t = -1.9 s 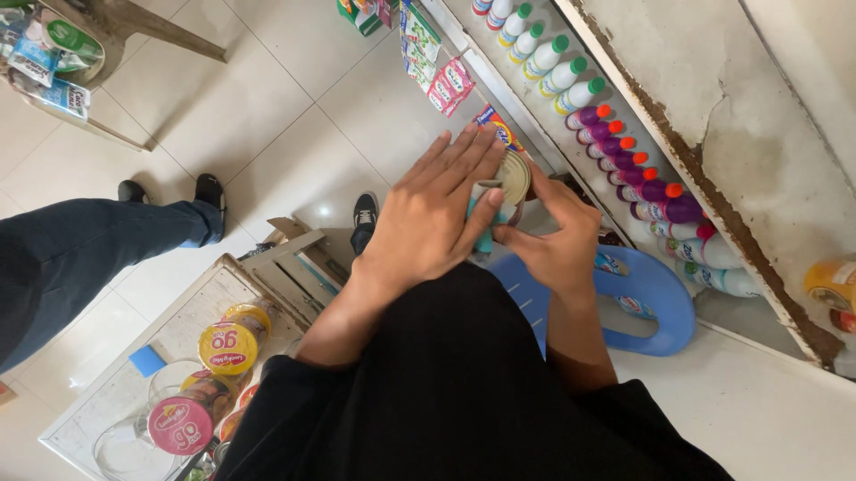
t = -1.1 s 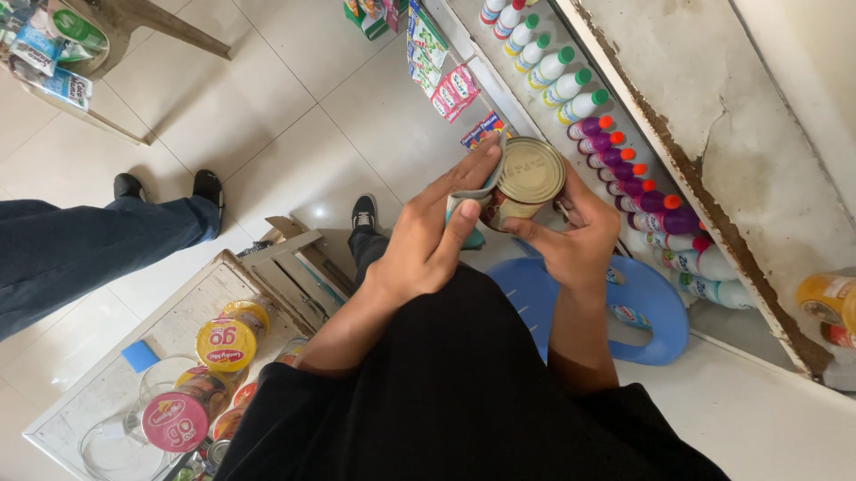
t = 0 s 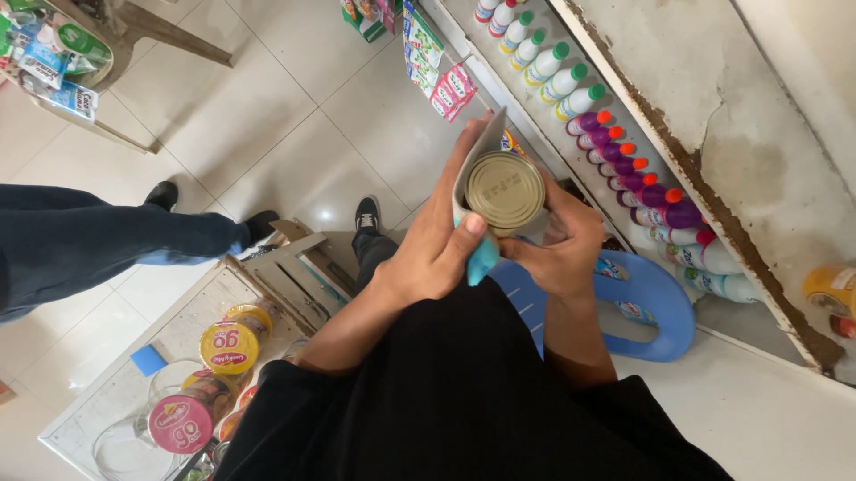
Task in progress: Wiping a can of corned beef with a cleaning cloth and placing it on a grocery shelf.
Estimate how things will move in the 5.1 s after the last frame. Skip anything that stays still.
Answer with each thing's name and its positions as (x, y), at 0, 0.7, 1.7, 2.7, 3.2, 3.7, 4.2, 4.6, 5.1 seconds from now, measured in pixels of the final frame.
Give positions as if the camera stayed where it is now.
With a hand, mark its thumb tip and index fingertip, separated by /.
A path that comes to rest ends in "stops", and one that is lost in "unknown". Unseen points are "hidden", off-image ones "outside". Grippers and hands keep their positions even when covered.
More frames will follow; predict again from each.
red corned beef can: (506, 192) (563, 187) (584, 190) (544, 193) (521, 204) (542, 204) (538, 196) (530, 192) (525, 193)
blue and grey cleaning cloth: (467, 203) (494, 202) (512, 210) (476, 195) (454, 194) (457, 228) (490, 212) (471, 203) (470, 209)
left hand: (480, 220)/(472, 125) (503, 247)/(510, 160) (507, 252)/(528, 169) (487, 221)/(510, 169) (455, 217)/(481, 135) (444, 195)/(476, 220) (492, 232)/(513, 151) (474, 225)/(492, 140) (478, 232)/(496, 152)
right hand: (481, 245)/(527, 165) (524, 217)/(595, 154) (543, 225)/(615, 163) (507, 232)/(593, 147) (475, 251)/(557, 166) (493, 239)/(592, 166) (478, 211)/(547, 149) (488, 230)/(555, 157) (474, 231)/(542, 154)

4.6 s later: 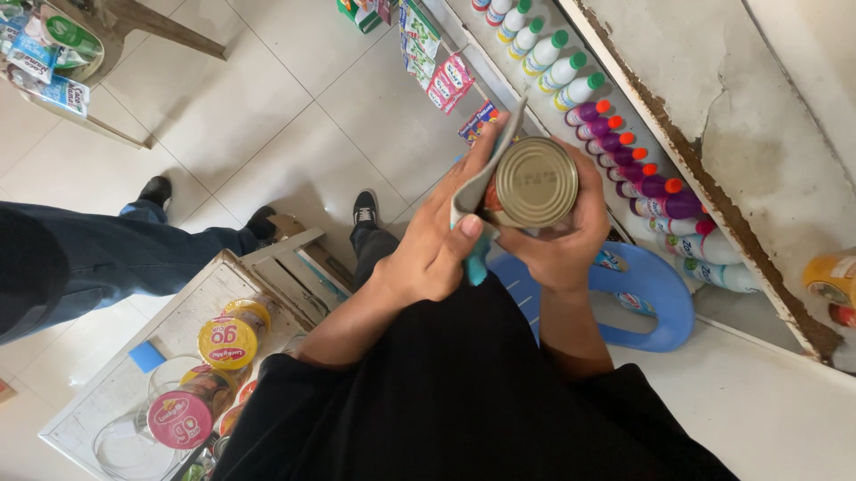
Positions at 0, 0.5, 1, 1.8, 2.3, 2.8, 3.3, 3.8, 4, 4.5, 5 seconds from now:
red corned beef can: (532, 184) (527, 185) (514, 179) (500, 187) (481, 189) (496, 178) (509, 174) (513, 181) (512, 180) (502, 182) (524, 160)
blue and grey cleaning cloth: (473, 195) (472, 201) (460, 197) (454, 194) (427, 191) (449, 196) (462, 200) (470, 210) (468, 206) (467, 206) (496, 190)
left hand: (477, 218)/(494, 131) (481, 224)/(498, 143) (469, 225)/(477, 132) (462, 216)/(484, 137) (432, 214)/(440, 120) (455, 229)/(435, 112) (478, 219)/(470, 110) (499, 236)/(474, 117) (493, 223)/(479, 117) (491, 226)/(482, 113) (505, 198)/(487, 110)
right hand: (490, 223)/(558, 148) (476, 225)/(545, 145) (490, 228)/(544, 152) (477, 229)/(530, 160) (469, 235)/(507, 155) (473, 235)/(528, 151) (489, 235)/(543, 148) (493, 245)/(549, 153) (493, 243)/(543, 152) (482, 241)/(532, 153) (489, 202)/(550, 140)

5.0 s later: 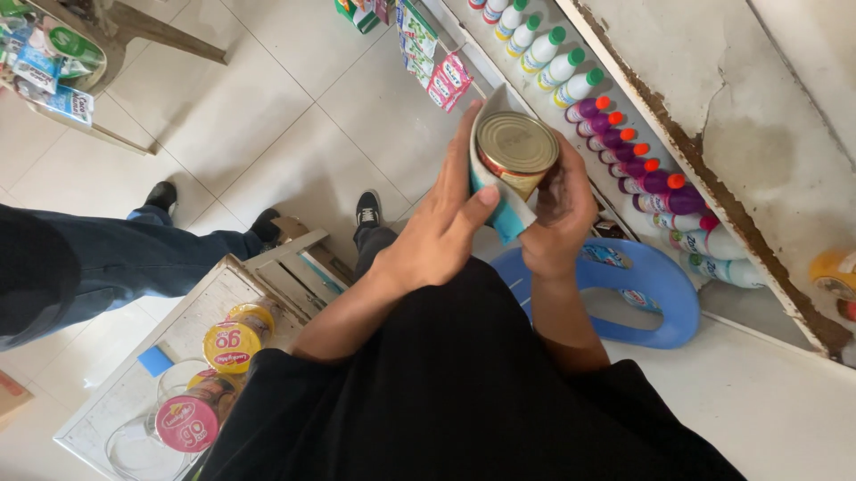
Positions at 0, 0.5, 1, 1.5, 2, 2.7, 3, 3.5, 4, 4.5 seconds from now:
red corned beef can: (516, 152) (531, 157) (527, 170) (535, 166) (530, 161) (523, 163) (524, 164) (529, 171) stops
blue and grey cleaning cloth: (488, 183) (495, 191) (493, 199) (494, 195) (496, 195) (488, 198) (491, 200) stops
left hand: (497, 190)/(478, 104) (509, 199)/(499, 114) (519, 218)/(510, 128) (534, 219)/(516, 126) (537, 216)/(513, 123) (521, 218)/(498, 121) (519, 217)/(503, 118) (529, 225)/(516, 122) (529, 216)/(520, 121) (533, 211)/(514, 118)
right hand: (483, 196)/(542, 132) (513, 213)/(568, 132) (498, 213)/(555, 142) (525, 226)/(557, 155) (538, 213)/(576, 140) (506, 227)/(558, 147) (535, 223)/(545, 166) (546, 220)/(561, 160) (533, 233)/(547, 181) (522, 223)/(544, 164)

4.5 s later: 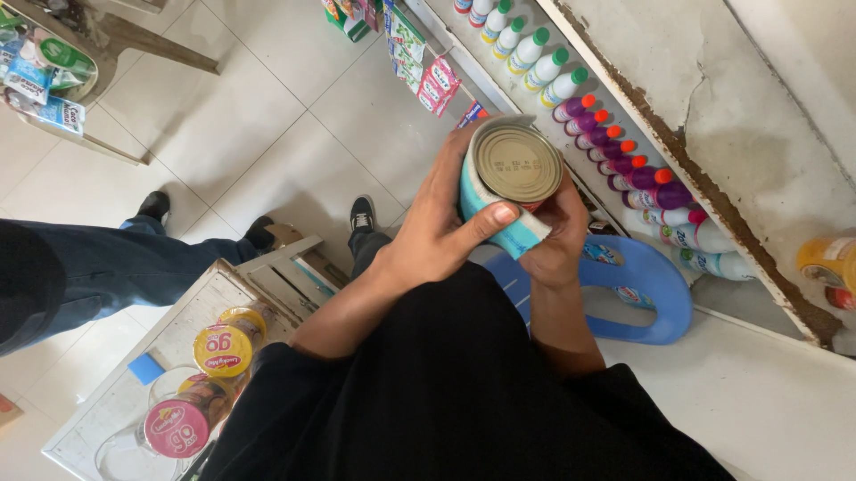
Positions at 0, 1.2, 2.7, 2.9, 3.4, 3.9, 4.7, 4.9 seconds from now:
red corned beef can: (516, 170) (519, 184) (498, 166) (504, 166) (499, 164) (504, 173) stops
blue and grey cleaning cloth: (483, 202) (490, 230) (473, 207) (474, 210) (472, 201) (480, 216) (476, 213) (472, 207)
left hand: (517, 212)/(498, 121) (500, 223)/(506, 129) (491, 202)/(478, 117) (476, 189)/(479, 121) (511, 211)/(479, 119) (488, 208)/(485, 129) (507, 225)/(483, 121) (517, 227)/(485, 124)
right hand: (510, 224)/(530, 166) (560, 231)/(539, 213) (513, 248)/(530, 150) (505, 223)/(530, 152) (487, 219)/(534, 148) (512, 232)/(530, 160) (531, 219)/(531, 167) (499, 215)/(518, 160)

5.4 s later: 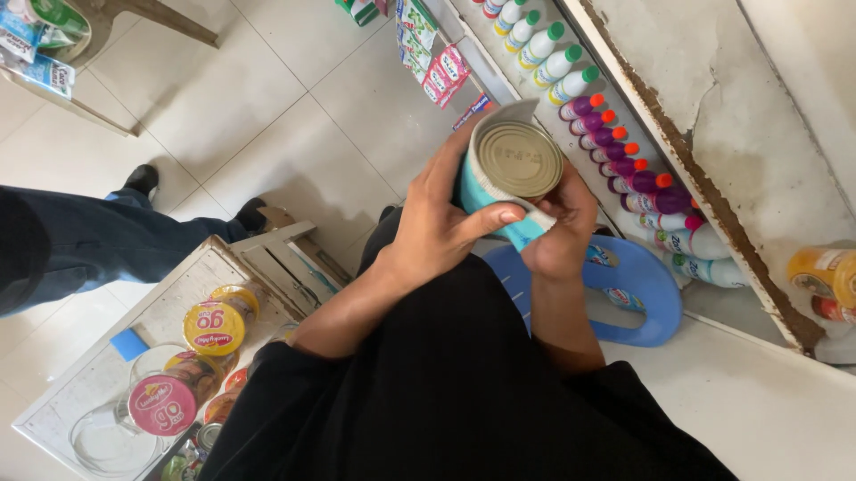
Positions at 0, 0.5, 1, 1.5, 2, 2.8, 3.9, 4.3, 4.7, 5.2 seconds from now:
red corned beef can: (518, 163) (497, 145) (468, 146) (428, 145) (412, 123) (407, 113) (400, 111) (403, 116) (410, 118) (410, 118)
blue and grey cleaning cloth: (487, 198) (464, 177) (431, 178) (389, 178) (383, 168) (385, 160) (372, 155) (377, 159) (386, 164) (383, 163)
left hand: (531, 216)/(491, 114) (502, 184)/(468, 87) (467, 196)/(446, 93) (415, 188)/(412, 87) (388, 157)/(398, 85) (384, 142)/(399, 76) (366, 127)/(389, 82) (375, 137)/(389, 74) (383, 141)/(399, 80) (375, 135)/(399, 79)
right hand: (531, 203)/(538, 159) (480, 188)/(507, 152) (486, 194)/(508, 144) (432, 194)/(455, 144) (398, 181)/(442, 121) (405, 175)/(432, 110) (413, 177)/(433, 118) (400, 190)/(430, 122) (417, 184)/(446, 117) (402, 201)/(432, 127)

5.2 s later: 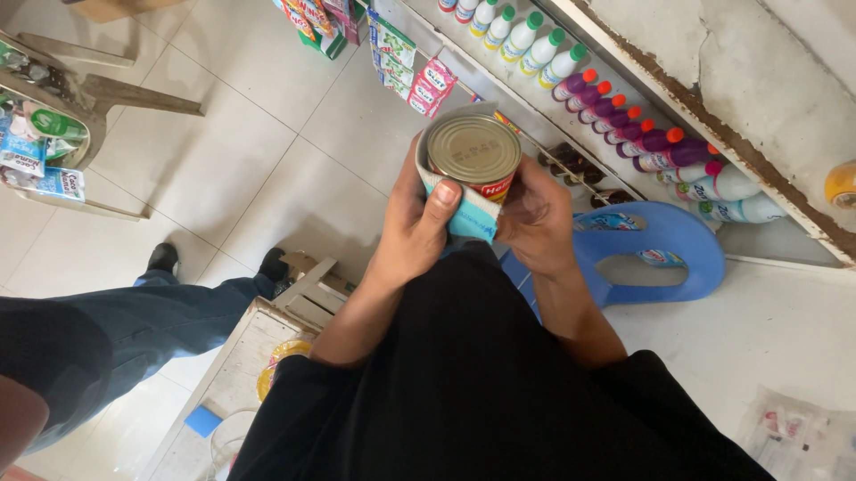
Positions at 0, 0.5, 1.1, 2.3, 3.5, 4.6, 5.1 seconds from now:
blue and grey cleaning cloth: (461, 204) (457, 203) (452, 204) (451, 200) (444, 198) (456, 206) (451, 201)
left hand: (453, 182)/(456, 122) (449, 180)/(449, 116) (444, 183)/(445, 120) (451, 185)/(437, 116) (468, 187)/(448, 113) (477, 202)/(459, 119) (478, 203)/(450, 115)
right hand: (479, 233)/(488, 155) (469, 232)/(478, 146) (473, 224)/(478, 144) (474, 220)/(483, 148) (483, 219)/(498, 143) (494, 226)/(501, 149) (496, 207)/(490, 154)

